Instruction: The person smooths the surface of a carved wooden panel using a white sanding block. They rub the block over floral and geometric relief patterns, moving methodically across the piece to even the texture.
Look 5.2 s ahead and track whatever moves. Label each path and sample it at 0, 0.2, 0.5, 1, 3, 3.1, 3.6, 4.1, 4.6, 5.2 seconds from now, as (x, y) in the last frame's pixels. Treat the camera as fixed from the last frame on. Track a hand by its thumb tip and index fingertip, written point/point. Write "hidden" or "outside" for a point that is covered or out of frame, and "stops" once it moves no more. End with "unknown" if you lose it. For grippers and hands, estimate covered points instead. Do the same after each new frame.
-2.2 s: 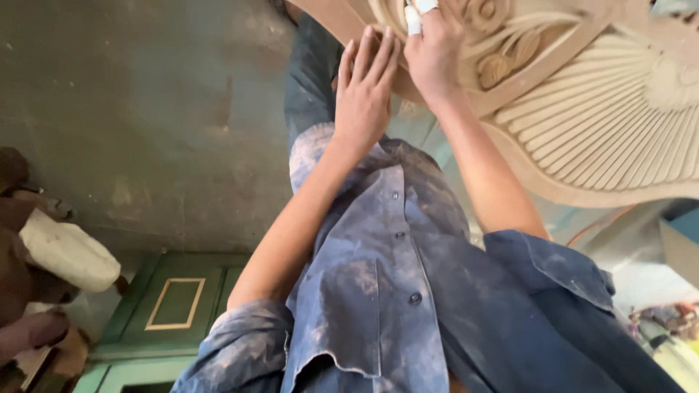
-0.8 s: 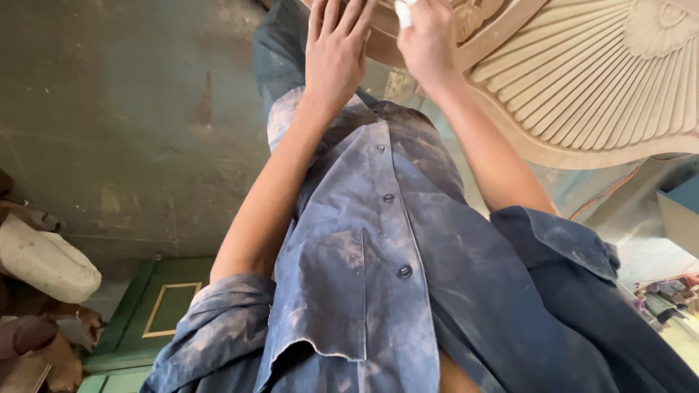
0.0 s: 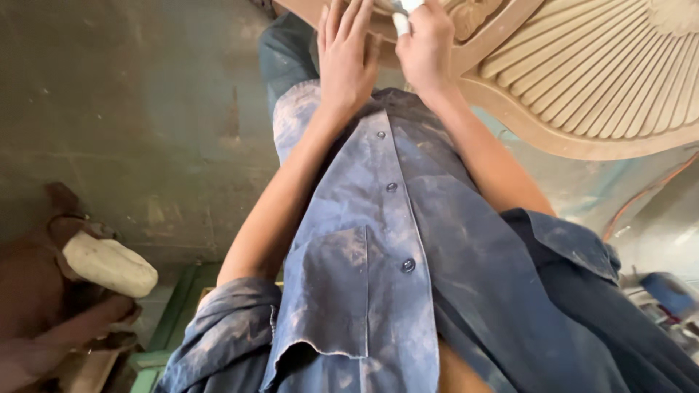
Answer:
small folded gray sandpaper: (404, 16) (404, 19) hidden hidden hidden hidden (374, 9) hidden hidden outside
left hand: (375, 36)/outside (408, 28)/(412, 21) (396, 26)/(410, 3) (382, 22)/outside unknown
right hand: (402, 18)/(407, 5) (405, 31)/outside (465, 31)/(497, 7) (453, 43)/(483, 15) (443, 34)/(473, 18) (441, 36)/(467, 16) (412, 16)/(415, 12) (452, 49)/(466, 33) (448, 48)/(463, 29) (445, 40)/(470, 11)

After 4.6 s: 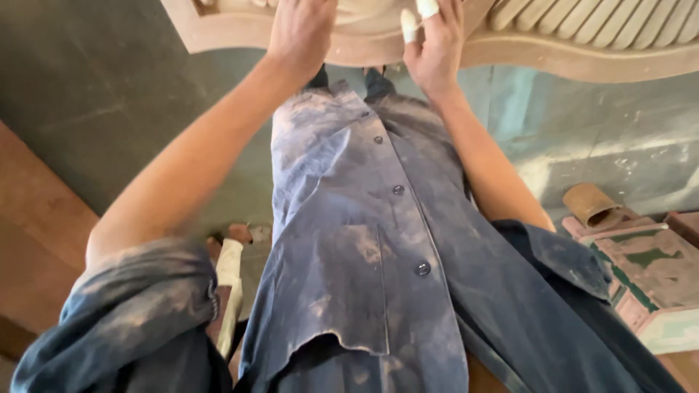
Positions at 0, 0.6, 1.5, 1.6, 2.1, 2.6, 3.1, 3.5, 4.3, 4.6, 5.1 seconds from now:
left hand: (322, 17)/(327, 9) outside outside outside outside outside outside outside outside outside outside
right hand: (411, 18)/outside (399, 10)/outside outside outside outside outside outside outside outside outside outside

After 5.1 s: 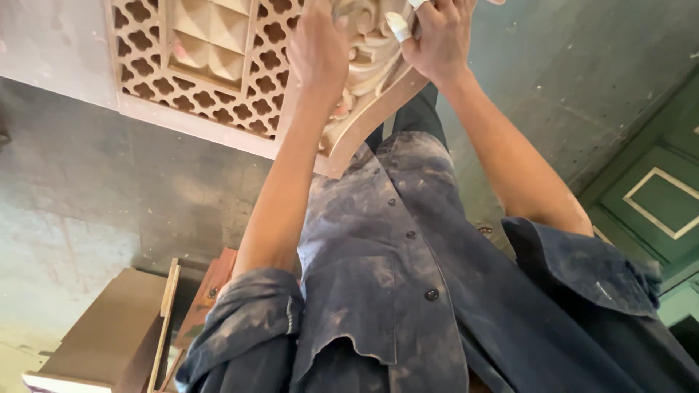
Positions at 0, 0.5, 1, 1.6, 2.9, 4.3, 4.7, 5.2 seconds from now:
small folded gray sandpaper: hidden hidden (333, 21) (329, 64) hidden (273, 63) (275, 73) (274, 58)
left hand: (343, 25)/(330, 19) (341, 37)/(331, 46) (347, 20)/(328, 28) (327, 72)/(328, 77) (267, 134)/(274, 128) (273, 133)/(277, 130) (275, 131)/(278, 126) (274, 138)/(277, 134)
right hand: (399, 20)/outside (394, 16)/outside (400, 20)/outside (415, 21)/outside (314, 81)/(294, 73) (303, 98)/(272, 75) (295, 75)/(268, 64) (288, 58)/(255, 49)

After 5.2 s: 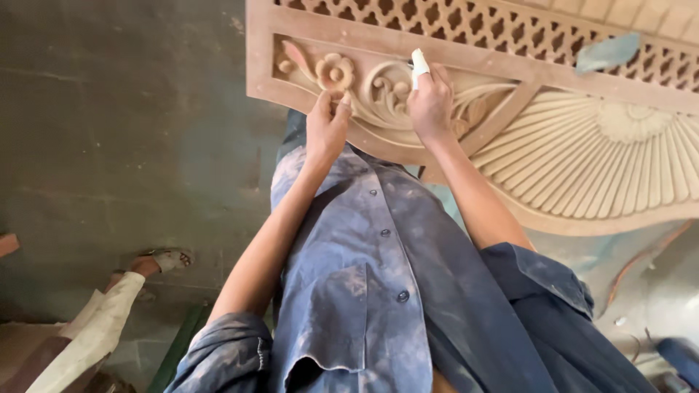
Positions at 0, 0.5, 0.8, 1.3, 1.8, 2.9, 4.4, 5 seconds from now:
small folded gray sandpaper: (413, 67) (414, 67) (415, 68) (417, 68) hidden (370, 103) hidden hidden
left hand: (344, 99)/(340, 96) (353, 95)/(351, 95) (355, 94)/(353, 93) (355, 97)/(354, 96) (342, 90)/(344, 94) (336, 86)/(341, 95) (332, 82)/(338, 89) (330, 79)/(334, 88)
right hand: (417, 78)/(414, 48) (396, 86)/(392, 62) (391, 89)/(394, 68) (413, 77)/(423, 58) (394, 114)/(392, 95) (379, 109)/(372, 98) (388, 104)/(378, 88) (385, 107)/(382, 101)

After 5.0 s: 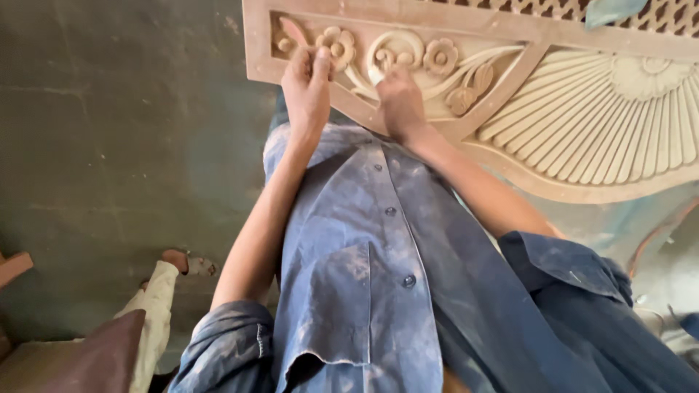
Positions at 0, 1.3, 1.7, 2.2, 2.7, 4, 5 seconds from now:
small folded gray sandpaper: hidden (394, 29) hidden hidden hidden (398, 49) hidden
left hand: (324, 52)/(329, 62) (326, 55)/(331, 60) (326, 52)/(330, 58) (323, 56)/(324, 60) (320, 56)/(322, 59) (325, 51)/(324, 54) (318, 53)/(316, 55)
right hand: (384, 84)/(380, 77) (404, 42)/(394, 11) (401, 51)/(390, 26) (404, 48)/(395, 20) (418, 52)/(419, 19) (400, 52)/(393, 33) (420, 50)/(410, 31)

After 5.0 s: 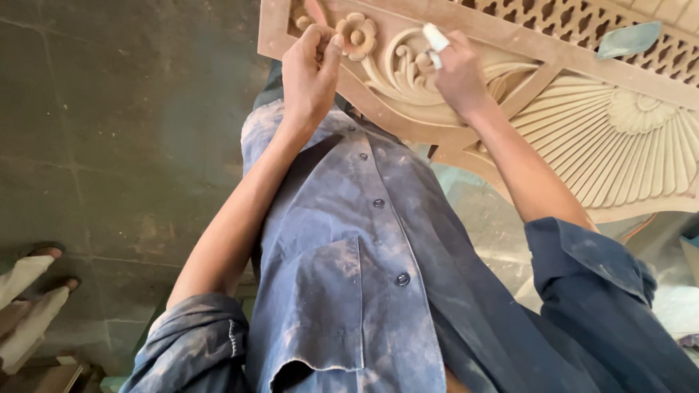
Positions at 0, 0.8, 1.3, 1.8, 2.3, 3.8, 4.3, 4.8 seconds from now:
small folded gray sandpaper: hidden hidden hidden hidden hidden hidden (412, 48) (397, 36)
left hand: (336, 39)/(333, 41) (343, 42)/(337, 45) (342, 41)/(339, 45) (356, 53)/(354, 52) (374, 76)/(368, 59) (374, 69)/(368, 58) (367, 73)/(362, 65) (360, 83)/(358, 76)
right hand: (433, 56)/(427, 36) (429, 60)/(430, 42) (388, 83)/(380, 67) (426, 105)/(429, 91) (422, 89)/(420, 82) (420, 77)/(420, 43) (387, 88)/(396, 48) (377, 88)/(386, 47)

